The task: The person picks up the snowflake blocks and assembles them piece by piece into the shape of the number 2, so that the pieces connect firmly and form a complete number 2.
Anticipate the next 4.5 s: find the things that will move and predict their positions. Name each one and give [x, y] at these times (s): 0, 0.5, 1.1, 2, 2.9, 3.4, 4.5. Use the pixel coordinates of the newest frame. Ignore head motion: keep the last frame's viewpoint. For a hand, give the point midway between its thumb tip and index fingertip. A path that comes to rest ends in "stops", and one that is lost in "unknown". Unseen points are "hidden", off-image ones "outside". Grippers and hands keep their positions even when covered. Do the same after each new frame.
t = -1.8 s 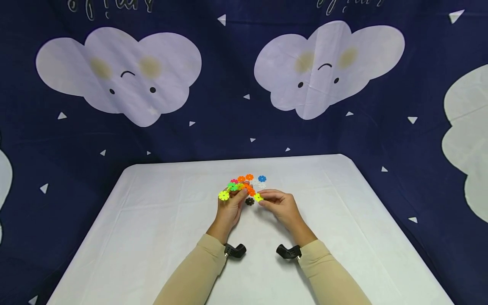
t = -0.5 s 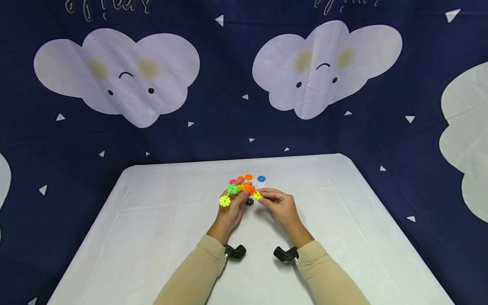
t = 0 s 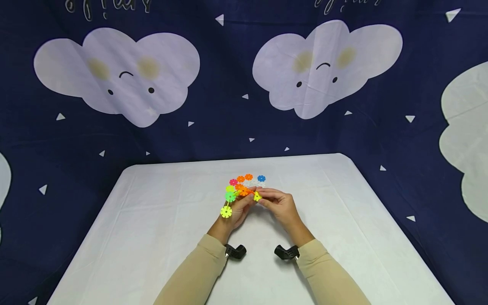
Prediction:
yellow snowflake block: [257, 197] [255, 194] [252, 190] [248, 188] [248, 188] [248, 189] [250, 192]
dark brown snowflake block: [250, 201] [250, 201] [250, 201] [251, 201] [259, 194] [252, 193] [252, 195]
left hand: [256, 191] [255, 190] [250, 187] [246, 184] [245, 184] [244, 184] [250, 188]
right hand: [260, 198] [259, 196] [262, 192] [248, 201] [260, 195] [256, 196] [255, 197]

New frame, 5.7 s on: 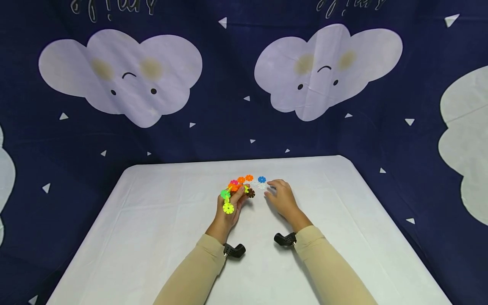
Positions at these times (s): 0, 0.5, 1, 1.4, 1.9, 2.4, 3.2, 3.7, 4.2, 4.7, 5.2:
yellow snowflake block: [246, 190] [247, 190] [247, 189] [244, 188] [243, 187] [244, 188] [244, 186] [243, 185] [241, 183] stops
white snowflake block: [262, 186] [261, 186] [259, 189] [258, 191] [254, 196] [254, 194] [254, 194] [254, 193] stops
right hand: [267, 187] [262, 186] [261, 189] [260, 191] [257, 197] [257, 196] [257, 195] [257, 195] [255, 196] [258, 190] [245, 193]

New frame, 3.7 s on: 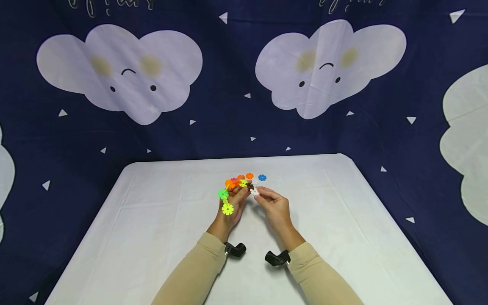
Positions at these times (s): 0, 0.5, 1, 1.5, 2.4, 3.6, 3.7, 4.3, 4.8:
chain of yellow, green and orange snowflake blocks: [226, 191] [224, 188] [224, 189] [223, 188] [222, 188] [219, 186] [220, 186] [221, 185] [220, 182]
left hand: [246, 183] [244, 183] [243, 183] [241, 181] [239, 183] [237, 185] [237, 185] [242, 182] [249, 185]
right hand: [258, 194] [255, 194] [258, 189] [246, 191] [259, 196] stops

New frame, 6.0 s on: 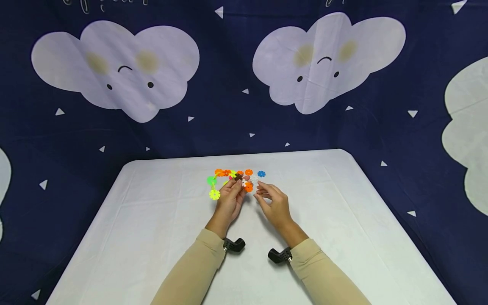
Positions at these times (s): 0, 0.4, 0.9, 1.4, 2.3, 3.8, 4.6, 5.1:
yellow snowflake block: [233, 175] [229, 173] [227, 173] [227, 174] [229, 173] [233, 175] [233, 171] [223, 170]
dark brown snowflake block: [239, 177] [235, 176] [234, 176] [233, 176] [235, 176] [239, 178] [239, 175] [230, 172]
white snowflake block: [244, 183] [241, 181] [240, 181] [239, 181] [240, 182] [244, 184] [243, 181] [235, 176]
orange snowflake block: [249, 187] [246, 185] [245, 186] [244, 184] [246, 185] [249, 188] [249, 185] [242, 180]
white snowflake block: hidden hidden hidden [256, 194] [252, 193] [251, 194] [254, 191] [248, 185]
right hand: [257, 189] [251, 195] [242, 195] [256, 197] [254, 196] stops

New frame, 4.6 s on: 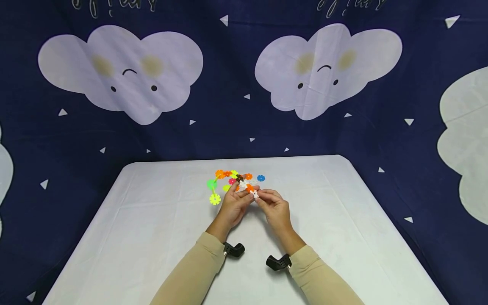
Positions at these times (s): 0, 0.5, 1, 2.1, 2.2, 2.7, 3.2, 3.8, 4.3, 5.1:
chain of yellow, green and orange snowflake blocks: [215, 180] [207, 180] [198, 177] [198, 177] [198, 177] [199, 178] [200, 177] [202, 175] stops
yellow snowflake block: [233, 175] [224, 173] [216, 170] [216, 170] [217, 170] [217, 170] [219, 170] [221, 170] stops
dark brown snowflake block: [239, 178] [230, 175] [222, 172] [222, 172] [223, 172] [223, 173] [225, 173] [227, 173] [228, 173] [230, 175]
white snowflake block: [243, 185] [236, 180] [227, 176] [227, 177] [228, 177] [228, 177] [230, 177] [232, 178] stops
orange snowflake block: [249, 188] [242, 183] [233, 179] [234, 179] [234, 179] [235, 180] [236, 180] [238, 181] [239, 182] [242, 182]
white snowflake block: [255, 194] [248, 188] [241, 183] [241, 184] [242, 184] [242, 185] [243, 186] [244, 187] [244, 187] [248, 188]
left hand: [248, 186] [242, 183] [238, 182] [238, 182] [238, 182] [239, 183] [241, 183] [242, 184] [242, 186] [245, 187]
right hand: [257, 197] [255, 197] [240, 197] [242, 193] [245, 192] [253, 193] stops

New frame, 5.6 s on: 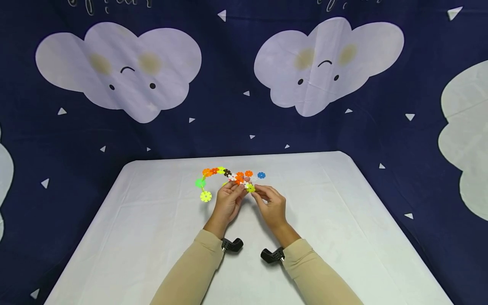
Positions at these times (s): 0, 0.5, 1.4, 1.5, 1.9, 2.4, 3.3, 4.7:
blue snowflake block: [262, 175] [262, 175] [259, 174] [259, 175] [257, 176] [257, 177] [261, 184] [256, 191]
right hand: [254, 190] [257, 189] [257, 179] [257, 178] [257, 179] [257, 180] [263, 186] [258, 193]

